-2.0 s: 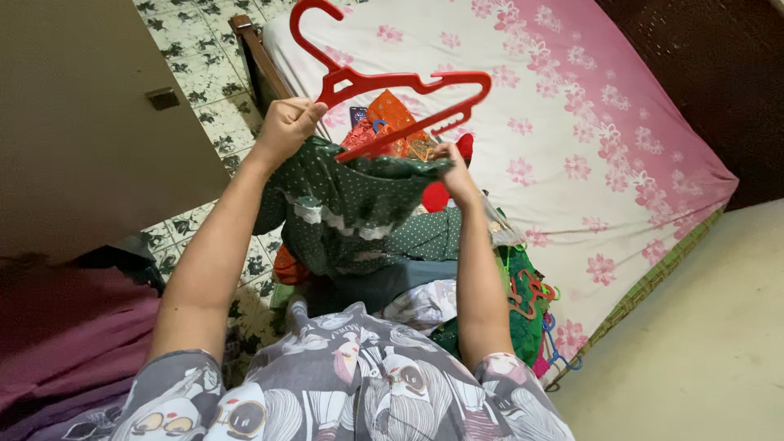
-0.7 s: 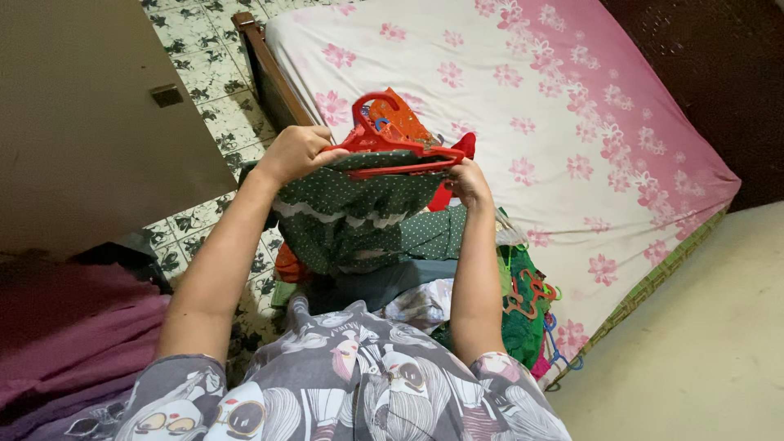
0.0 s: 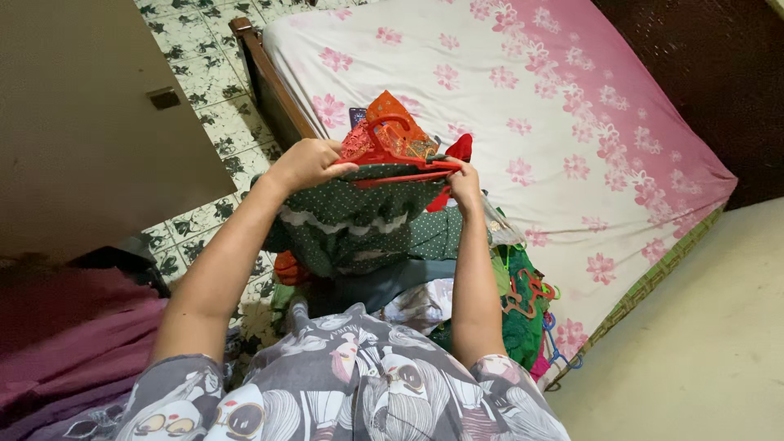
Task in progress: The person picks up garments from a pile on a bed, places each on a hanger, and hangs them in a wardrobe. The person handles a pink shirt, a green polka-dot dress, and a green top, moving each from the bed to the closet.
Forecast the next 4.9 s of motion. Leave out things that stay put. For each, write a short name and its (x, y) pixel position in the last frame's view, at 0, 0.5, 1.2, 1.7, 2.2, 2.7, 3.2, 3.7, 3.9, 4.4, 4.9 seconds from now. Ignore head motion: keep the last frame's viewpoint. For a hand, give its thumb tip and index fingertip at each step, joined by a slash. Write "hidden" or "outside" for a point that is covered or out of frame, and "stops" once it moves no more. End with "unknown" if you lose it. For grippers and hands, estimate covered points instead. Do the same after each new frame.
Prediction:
green polka-dot dress: (355, 220) (357, 219) (354, 217) (351, 212) (349, 211) (348, 214) (345, 215) (342, 213) (330, 215) (288, 154) (239, 177)
red plastic hanger: (382, 156) (379, 156) (375, 149) (373, 144) (371, 139) (367, 147) (371, 148) (361, 148) (339, 150) (190, 55) (169, 71)
left hand: (355, 170)/(330, 170) (340, 165)/(341, 155) (339, 156)/(335, 148) (332, 150)/(330, 145) (331, 149)/(331, 140) (330, 151)/(329, 145) (330, 162)/(344, 148) (335, 166)/(320, 166) (328, 159)/(313, 157) (124, 59)/(155, 87) (83, 59)/(112, 77)
right hand: (451, 176)/(445, 161) (461, 166)/(462, 156) (451, 162)/(444, 158) (443, 162)/(441, 158) (438, 157)/(438, 153) (446, 155)/(440, 147) (440, 153)/(430, 147) (425, 131)/(425, 121) (382, 157)/(374, 146) (355, 203)/(371, 155) (264, 232)/(253, 223)

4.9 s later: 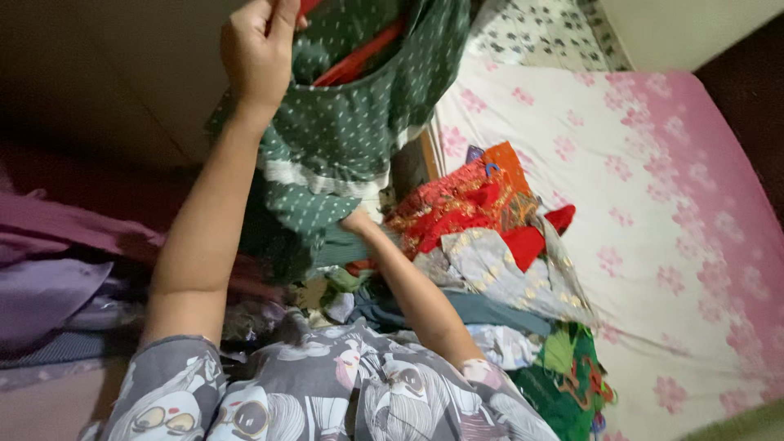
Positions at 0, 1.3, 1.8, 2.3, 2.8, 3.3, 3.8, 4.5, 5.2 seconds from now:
green polka-dot dress: (337, 147) (298, 192) (310, 178) (251, 159) (119, 154) outside outside hidden hidden
red plastic hanger: (337, 37) (302, 142) (311, 86) (195, 78) outside outside hidden hidden hidden
left hand: (289, 6)/(297, 27) (237, 94)/(236, 116) (228, 113)/(220, 119) (163, 116)/(146, 109) outside outside unknown
right hand: (329, 207)/(324, 196) (293, 122)/(294, 129) outside/(330, 17) outside/(162, 0) (79, 22)/(83, 28) outside unknown

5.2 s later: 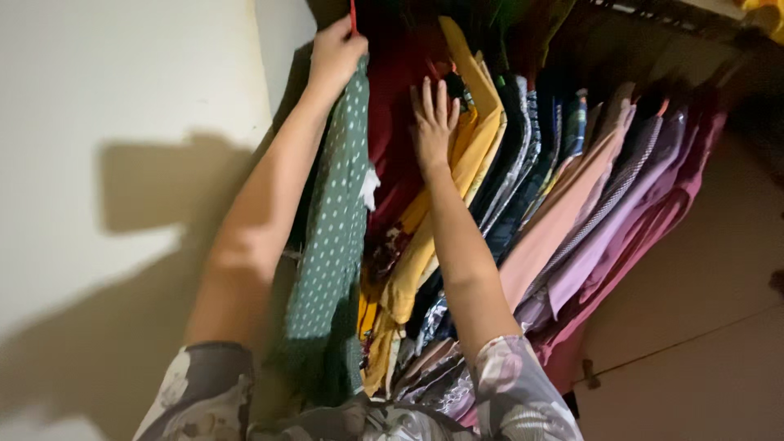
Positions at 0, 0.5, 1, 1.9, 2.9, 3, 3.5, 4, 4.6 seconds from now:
green polka-dot dress: (331, 233) (335, 229) (324, 260) (324, 260) hidden hidden hidden hidden hidden
red plastic hanger: (354, 25) (328, 29) hidden hidden hidden hidden hidden hidden hidden
maroon garment: (394, 135) (382, 150) (364, 176) hidden hidden hidden hidden hidden hidden
left hand: (362, 35)/(365, 4) (347, 30)/(340, 20) (374, 89)/(376, 83) outside outside outside outside outside outside
right hand: (413, 126)/(414, 86) (381, 157)/(384, 120) (362, 193)/(354, 169) outside unknown

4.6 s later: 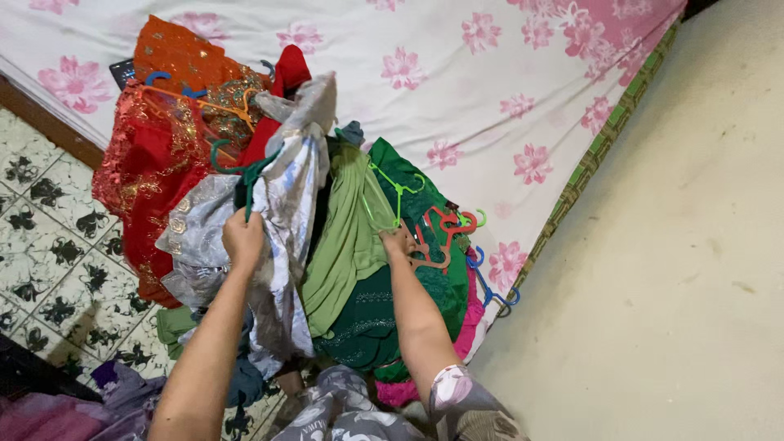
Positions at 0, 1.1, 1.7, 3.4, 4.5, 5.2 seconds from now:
light green top: (345, 239) (377, 312) (516, 419) (154, 379) (241, 286) (250, 285)
bright green plastic hanger: (394, 190) (512, 184) outside hidden (271, 204) (385, 125)
bunch of grey, teal and white garments: (263, 233) (233, 285) hidden hidden hidden hidden
left hand: (255, 213)/(256, 217) (264, 178)/(263, 180) (384, 319)/(392, 281) unknown
right hand: (376, 227)/(392, 220) (499, 227)/(489, 233) outside (525, 411)/(619, 341) (301, 177)/(311, 182) (450, 131)/(432, 148)

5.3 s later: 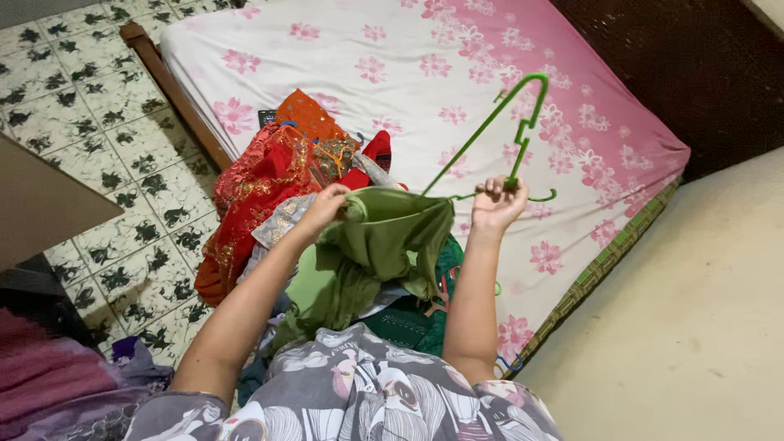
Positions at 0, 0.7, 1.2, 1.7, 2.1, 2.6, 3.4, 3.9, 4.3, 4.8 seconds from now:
light green top: (374, 245) (359, 254) (336, 252) (348, 241) (343, 236) (349, 242) (334, 235) (352, 222) (347, 218) (362, 212)
bright green plastic hanger: (490, 165) (451, 210) (415, 198) (402, 186) (417, 190) (401, 183) (375, 168) (339, 162) (334, 144) (374, 131)
left hand: (345, 198)/(350, 199) (360, 180)/(380, 183) (316, 144)/(322, 131) (336, 133)/(353, 113) (337, 118)/(343, 96) (370, 165)/(358, 159) (337, 158)/(326, 160) (297, 167)/(274, 174) (299, 160)/(294, 162) (309, 137)/(310, 127)
right hand: (522, 181)/(509, 187) (473, 169)/(459, 181) (441, 188)/(435, 189) (421, 174)/(413, 173) (434, 174)/(428, 175) (417, 169)/(416, 162) (352, 217)/(348, 203) (430, 175)/(426, 161) (400, 176)/(400, 152) (415, 168)/(411, 160)

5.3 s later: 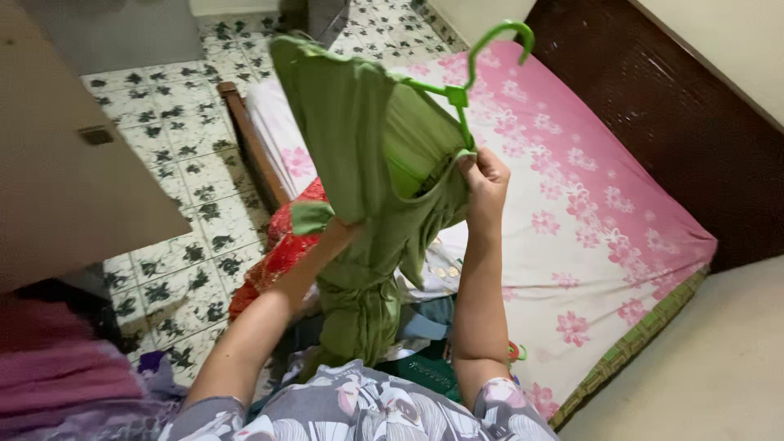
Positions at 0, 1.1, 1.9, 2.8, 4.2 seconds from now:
light green top: (374, 196) (228, 238) (188, 272) (203, 237) (88, 249)
bright green plastic hanger: (447, 100) (169, 127) (182, 169) (201, 106) outside
left hand: (368, 222)/(341, 192) (129, 146)/(111, 137) (119, 168)/(128, 171) (60, 181)/(39, 149) outside
right hand: (464, 158)/(458, 156) (248, 137)/(235, 124) (173, 101)/(164, 101) (204, 29)/(192, 27) (124, 80)/(142, 55)

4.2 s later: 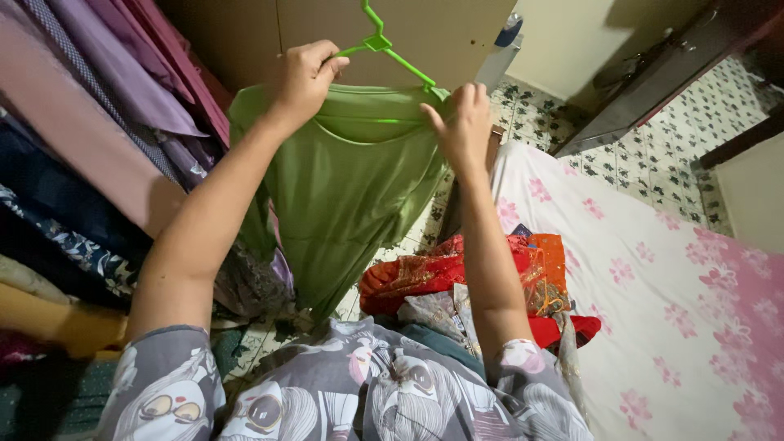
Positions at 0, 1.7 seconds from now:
light green top: (343, 190) (263, 94)
bright green plastic hanger: (377, 51) (233, 1)
left hand: (346, 57)/(340, 66) outside
right hand: (435, 106)/(458, 97) (336, 88)/(328, 78)

